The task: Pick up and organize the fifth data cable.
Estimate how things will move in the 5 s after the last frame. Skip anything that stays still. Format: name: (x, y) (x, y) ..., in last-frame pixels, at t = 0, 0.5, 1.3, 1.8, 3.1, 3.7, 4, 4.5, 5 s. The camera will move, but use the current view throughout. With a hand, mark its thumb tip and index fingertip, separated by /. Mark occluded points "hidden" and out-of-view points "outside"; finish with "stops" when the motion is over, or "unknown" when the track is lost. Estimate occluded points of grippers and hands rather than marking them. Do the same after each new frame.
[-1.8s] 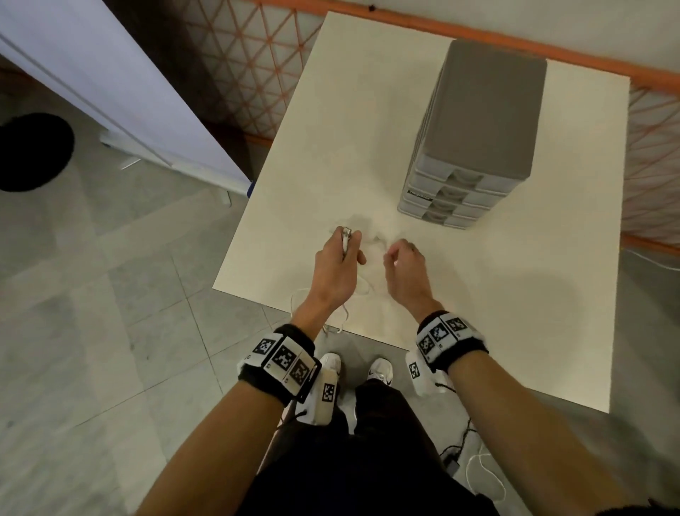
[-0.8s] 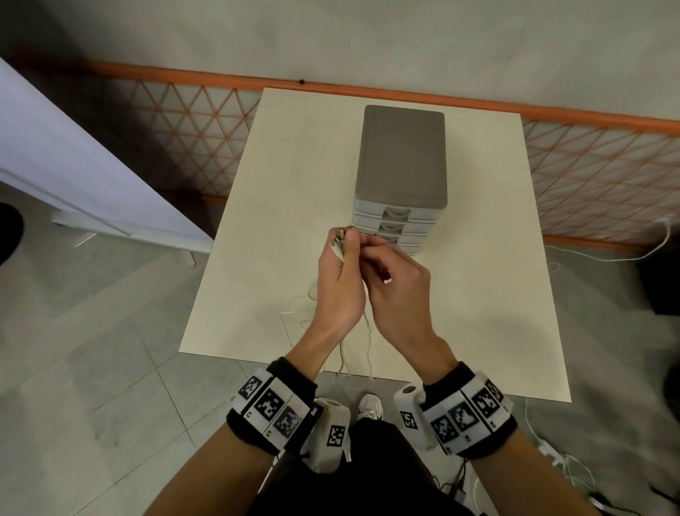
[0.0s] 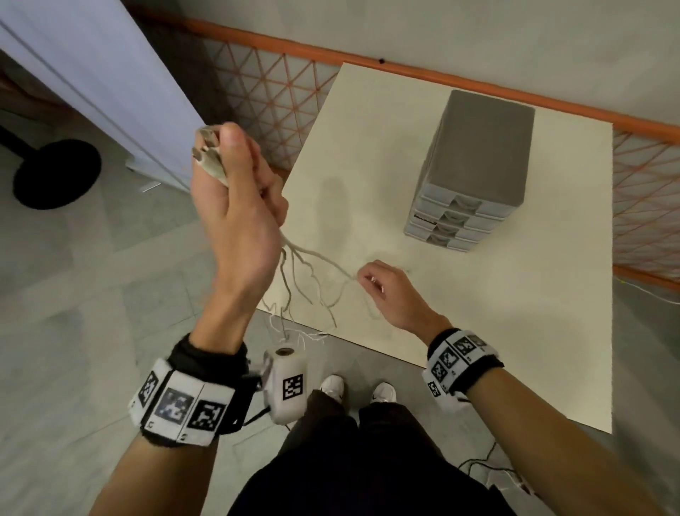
bundle of white data cables: (250, 213) (212, 246) (197, 270) (104, 340) (378, 233) (427, 248) (406, 213) (356, 210) (364, 236)
left hand: (230, 127)/(252, 167) (172, 172)/(192, 212) (144, 202)/(164, 244) outside/(29, 309) (364, 204)/(386, 252) (426, 195)/(455, 233) (399, 170)/(422, 220) (327, 145)/(368, 194) (368, 148)/(354, 198)
right hand: (361, 278)/(359, 285) (342, 327)/(351, 316) (320, 284)/(318, 307) (221, 314)/(223, 335) (400, 232)/(390, 196) (432, 223)/(423, 227) (429, 236)/(437, 179) (355, 252)/(370, 288) (374, 259)/(388, 292)

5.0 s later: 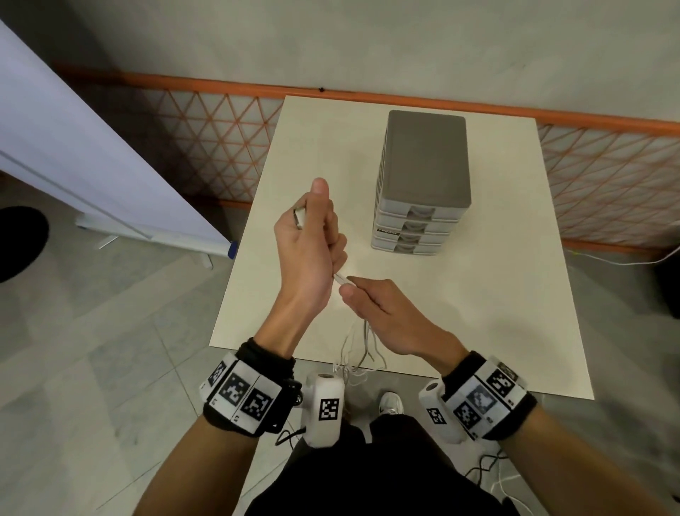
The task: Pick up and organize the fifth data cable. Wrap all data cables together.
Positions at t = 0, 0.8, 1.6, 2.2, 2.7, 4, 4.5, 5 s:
bundle of white data cables: (329, 264) (296, 278) (371, 264) (385, 269) (384, 266) (372, 273) (350, 248) (343, 254)
left hand: (318, 183)/(313, 232) (238, 181)/(247, 235) (388, 251)/(360, 262) (398, 270)/(382, 256) (392, 271)/(372, 267) (377, 272)/(373, 286) (349, 253)/(349, 261) (341, 247)/(332, 259)
right hand: (344, 283)/(363, 312) (364, 302)/(384, 328) (377, 249)/(389, 280) (370, 236)/(379, 271) (359, 251)/(395, 282) (391, 251)/(392, 277) (387, 263)/(391, 292) (367, 255)/(373, 293)

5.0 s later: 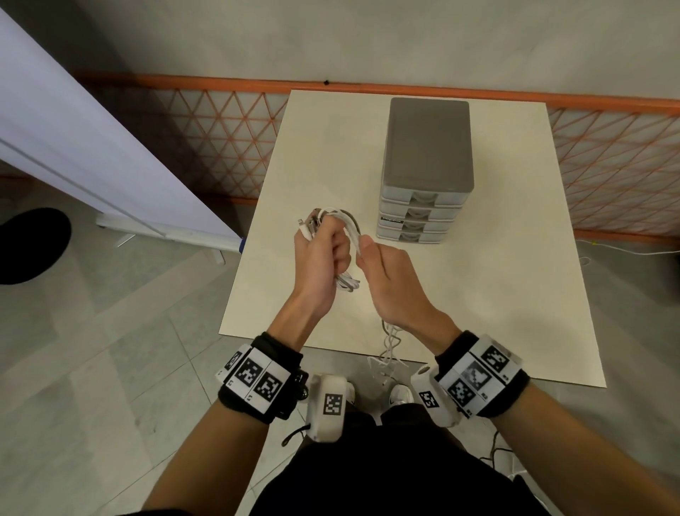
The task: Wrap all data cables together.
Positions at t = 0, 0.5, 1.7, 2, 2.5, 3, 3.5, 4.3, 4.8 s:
bundle of white data cables: (340, 236) (335, 232) (345, 257) (345, 256) (328, 265) (274, 251) (286, 252) (275, 257) (295, 255)
left hand: (340, 230)/(329, 240) (355, 211)/(338, 228) (363, 204)/(341, 239) (355, 203)/(341, 241) (314, 188)/(302, 231) (239, 165)/(231, 214) (264, 169)/(253, 220) (268, 176)/(256, 219) (297, 183)/(278, 234)
right hand: (364, 237)/(371, 274) (341, 256)/(350, 268) (348, 274)/(371, 296) (351, 275)/(373, 298) (355, 294)/(361, 309) (361, 301)/(370, 332) (317, 271)/(330, 301) (334, 279)/(372, 301) (326, 266)/(365, 294)

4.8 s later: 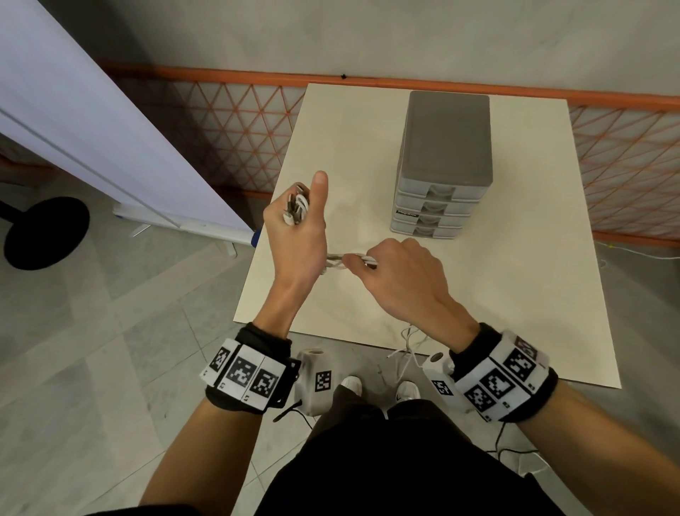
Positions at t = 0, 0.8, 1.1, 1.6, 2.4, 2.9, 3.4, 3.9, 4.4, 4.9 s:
bundle of white data cables: (317, 240) (358, 246) (361, 261) (347, 265) (360, 275) (358, 264) (380, 244) (403, 227) (419, 223) (421, 221)
left hand: (321, 169)/(301, 219) (390, 223)/(361, 239) (398, 274)/(370, 254) (369, 256)/(361, 253) (382, 263)/(380, 260) (395, 242)/(388, 255) (410, 214)/(404, 235) (435, 199)/(425, 218) (439, 194)/(437, 212) (436, 186)/(440, 204)
right hand: (345, 253)/(383, 281) (370, 232)/(371, 272) (369, 259)/(374, 279) (374, 233)/(370, 247) (375, 244)/(378, 246) (387, 223)/(387, 239) (421, 197)/(414, 231) (430, 205)/(429, 217) (436, 210)/(430, 214) (426, 240)/(443, 202)

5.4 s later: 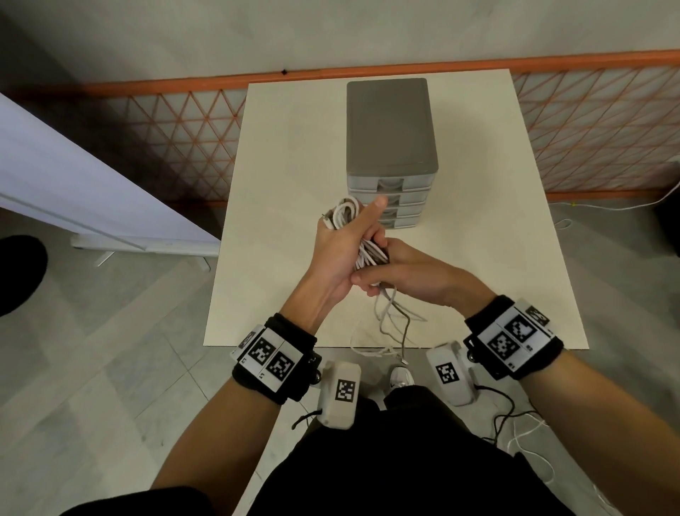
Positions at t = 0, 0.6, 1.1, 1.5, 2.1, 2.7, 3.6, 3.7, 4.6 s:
bundle of white data cables: (359, 236) (354, 238) (313, 245) (280, 244) (264, 240) (274, 249) (277, 245) (271, 245) (329, 255)
left hand: (385, 201)/(359, 228) (379, 204)/(355, 232) (321, 183)/(302, 218) (274, 179)/(256, 222) (274, 178)/(246, 217) (278, 184)/(255, 223) (289, 193)/(270, 229) (280, 191)/(260, 229) (355, 232)/(328, 261)
right hand: (355, 280)/(362, 279) (351, 273)/(365, 283) (333, 283)/(347, 293) (326, 264)/(341, 302) (343, 266)/(378, 290) (317, 265)/(317, 302) (335, 270)/(338, 300) (337, 272)/(345, 306) (341, 276)/(333, 277)

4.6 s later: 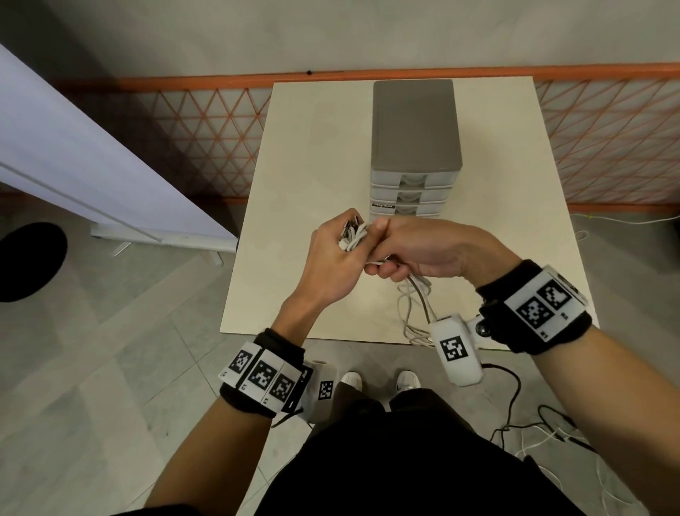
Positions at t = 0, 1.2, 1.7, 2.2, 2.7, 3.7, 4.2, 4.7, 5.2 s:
bundle of white data cables: (357, 239) (345, 264) (363, 272) (365, 278) (368, 248) (359, 235) (353, 231) (363, 230) (370, 222)
left hand: (385, 217)/(356, 246) (362, 222)/(361, 245) (401, 256)/(369, 244) (385, 266)/(398, 269) (375, 250)/(377, 258) (378, 238)/(372, 243) (376, 189)/(360, 212) (376, 208)/(375, 211) (391, 202)/(389, 204)
right hand: (367, 261)/(360, 261) (374, 227)/(400, 247) (393, 248)/(410, 261) (358, 224)/(378, 240) (367, 227)/(365, 237) (384, 202)/(391, 233) (380, 210)/(373, 234) (362, 252)/(369, 211) (355, 276)/(350, 244)

